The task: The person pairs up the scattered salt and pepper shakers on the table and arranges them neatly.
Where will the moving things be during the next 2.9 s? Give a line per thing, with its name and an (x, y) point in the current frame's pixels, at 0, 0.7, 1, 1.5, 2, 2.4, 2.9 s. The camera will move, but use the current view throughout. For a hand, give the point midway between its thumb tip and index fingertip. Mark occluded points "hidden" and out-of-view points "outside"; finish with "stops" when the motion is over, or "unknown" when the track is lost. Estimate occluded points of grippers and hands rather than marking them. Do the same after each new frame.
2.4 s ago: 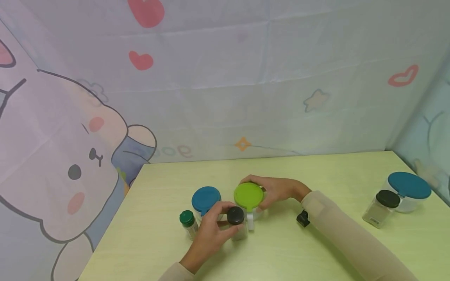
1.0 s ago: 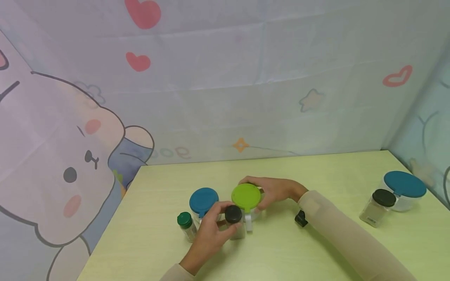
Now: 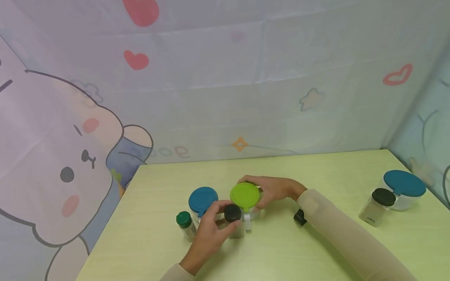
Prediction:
left hand: (235, 208) (235, 207) (235, 206) (235, 203) (235, 194) (239, 190) (247, 186)
right hand: (243, 194) (242, 194) (242, 194) (242, 191) (250, 187) (257, 185) (268, 186)

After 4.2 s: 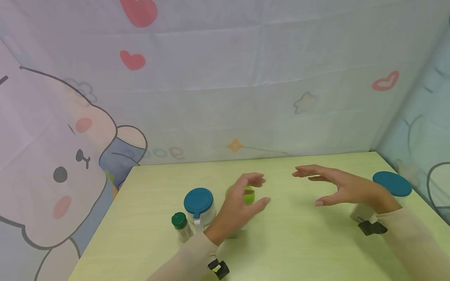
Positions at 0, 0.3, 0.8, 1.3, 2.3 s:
left hand: (263, 184) (268, 186) (275, 188) (282, 190) (298, 197)
right hand: (300, 182) (308, 180) (321, 176) (328, 174) (342, 169)

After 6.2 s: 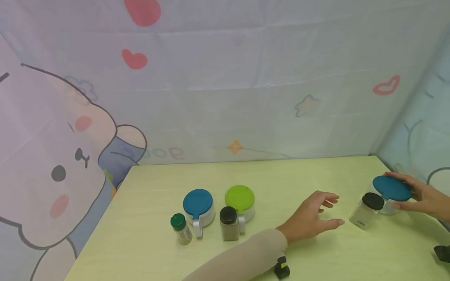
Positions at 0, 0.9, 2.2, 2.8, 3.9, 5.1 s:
left hand: (332, 204) (338, 203) (347, 201) (352, 199) (362, 201) (362, 202)

